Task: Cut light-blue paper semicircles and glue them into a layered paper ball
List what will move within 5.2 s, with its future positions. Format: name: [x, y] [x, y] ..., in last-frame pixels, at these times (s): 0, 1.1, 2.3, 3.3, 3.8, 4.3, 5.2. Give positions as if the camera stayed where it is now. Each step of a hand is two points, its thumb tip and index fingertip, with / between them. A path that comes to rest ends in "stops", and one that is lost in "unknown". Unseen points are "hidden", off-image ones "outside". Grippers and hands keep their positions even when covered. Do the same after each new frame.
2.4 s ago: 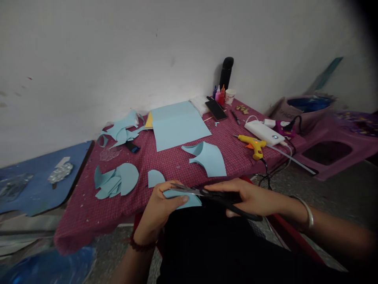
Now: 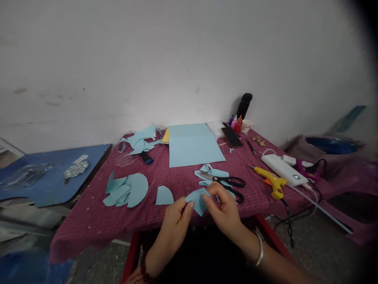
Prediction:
black-handled scissors: [221, 181] [221, 181] [221, 181] [221, 181] [221, 181] [222, 182] [213, 218]
folded light-blue paper quarter circle: [198, 201] [200, 205] [202, 205] [201, 204] [201, 213] [189, 202] [186, 200]
left hand: [194, 202]/[193, 215] [194, 204]/[195, 205] [196, 203]/[189, 201] [195, 203]/[191, 203] [201, 212]/[201, 211] [191, 200]/[190, 194] [189, 197]/[186, 193]
right hand: [204, 194]/[209, 202] [198, 201]/[207, 208] [205, 198]/[205, 200] [205, 200]/[207, 202] [204, 201]/[203, 202] [234, 192]/[224, 181] [219, 239]/[206, 225]

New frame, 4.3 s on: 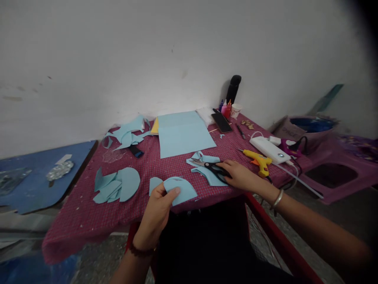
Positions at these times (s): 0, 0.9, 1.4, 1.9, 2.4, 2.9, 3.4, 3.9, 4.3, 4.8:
black-handled scissors: [213, 167] [203, 202] [204, 200] [204, 200] [205, 201] [208, 203] [208, 204] [212, 210] [209, 208] [211, 210]
folded light-blue paper quarter circle: [180, 190] [177, 188] [177, 188] [178, 189] [178, 189] [186, 197] [186, 197] [189, 206] stops
left hand: [182, 187]/[181, 183] [179, 186]/[176, 182] [177, 185]/[176, 182] [179, 185]/[177, 181] [181, 188]/[178, 185] [189, 196]/[187, 191] [190, 198]/[188, 193] [192, 205]/[190, 202] stops
right hand: [225, 175]/[215, 166] [209, 220]/[198, 209] [206, 219]/[198, 208] [208, 220]/[198, 207] [212, 222]/[199, 208] [213, 223]/[198, 206] [215, 223]/[200, 209] [224, 229]/[206, 216] [216, 227]/[203, 215] [218, 228]/[205, 216]

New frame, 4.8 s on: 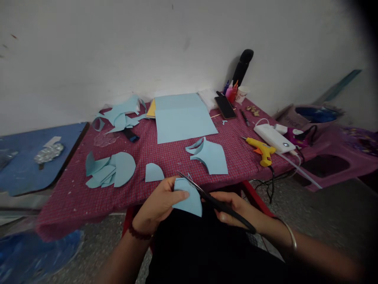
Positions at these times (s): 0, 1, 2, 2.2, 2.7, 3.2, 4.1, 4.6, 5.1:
black-handled scissors: [211, 200] [219, 201] [224, 200] [224, 200] [220, 199] [222, 200] [232, 152] stops
folded light-blue paper quarter circle: [188, 197] [194, 205] [194, 209] [194, 210] [194, 211] [195, 211] [127, 168] [149, 172] [152, 173]
left hand: [192, 195]/[190, 193] [198, 205]/[196, 203] [194, 209]/[193, 204] [195, 209]/[193, 204] [196, 210]/[196, 203] [197, 210]/[196, 206] [126, 170]/[123, 161] [144, 173]/[142, 161] [158, 180]/[162, 175]
right hand: [218, 219]/[203, 205] [219, 219]/[205, 199] [229, 219]/[214, 205] [230, 218]/[215, 203] [229, 221]/[214, 201] [227, 219]/[213, 204] [238, 159]/[235, 151] [220, 175]/[215, 160] [219, 168]/[213, 155]

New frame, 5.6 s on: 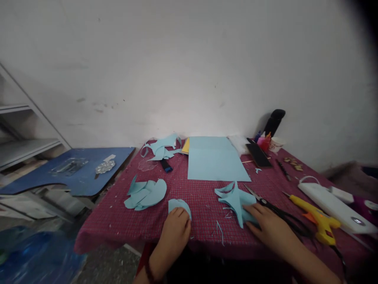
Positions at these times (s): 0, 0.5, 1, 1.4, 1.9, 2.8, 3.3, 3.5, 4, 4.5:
light-blue paper offcut with curved edges: [237, 201] [241, 190] [150, 146] [154, 149] stops
light-blue rectangular paper sheet: [216, 164] [216, 164] [216, 164] [214, 161] [212, 156] [214, 184] [212, 186] [214, 188] [215, 191] [215, 194]
left hand: [188, 217]/[191, 221] [228, 180]/[230, 181] [154, 133]/[152, 133] [198, 174]/[205, 168] [202, 167]/[202, 170] [199, 192]/[192, 201] [193, 198]/[189, 202] [183, 194]/[182, 194] [187, 181]/[183, 187] [186, 187]/[180, 192]
right hand: [248, 219]/[241, 209] [241, 190]/[238, 185] [220, 185]/[214, 183] [257, 199]/[248, 188] [260, 191]/[254, 184] [247, 195]/[251, 206] [247, 194]/[255, 206] [255, 195]/[253, 203] [252, 198]/[256, 206] [251, 202]/[254, 206]

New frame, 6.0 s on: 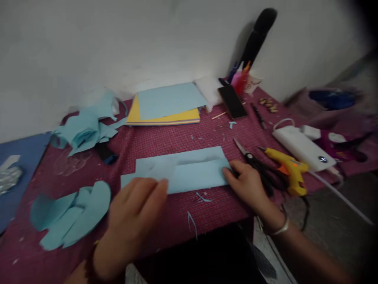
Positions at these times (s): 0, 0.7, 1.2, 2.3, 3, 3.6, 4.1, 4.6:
folded light-blue paper quarter circle: [162, 174] [212, 177] [212, 173] [203, 187] [213, 179] [201, 175] [199, 178] [198, 177]
left hand: [157, 199]/[165, 185] [199, 186]/[199, 193] [202, 185]/[205, 188] [195, 190]/[204, 183] [208, 189]/[210, 193] [203, 191]/[208, 188] [198, 193]/[202, 197] [191, 192]/[197, 191]
right hand: [226, 169]/[232, 178] [227, 170]/[227, 172] [227, 172]/[236, 180] [227, 170]/[223, 157] [228, 174]/[223, 173] stops

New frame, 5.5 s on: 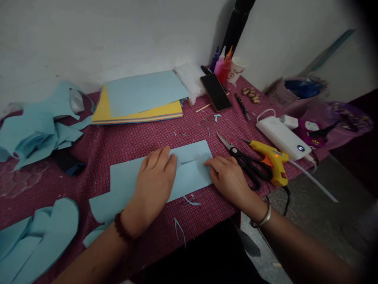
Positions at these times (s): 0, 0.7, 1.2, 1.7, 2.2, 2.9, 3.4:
left hand: [171, 169]/[176, 157] [177, 193]/[185, 186] [180, 196]/[187, 184] [178, 193]/[185, 182] [183, 193]/[187, 184] [186, 191]/[188, 187] [187, 192]/[188, 187]

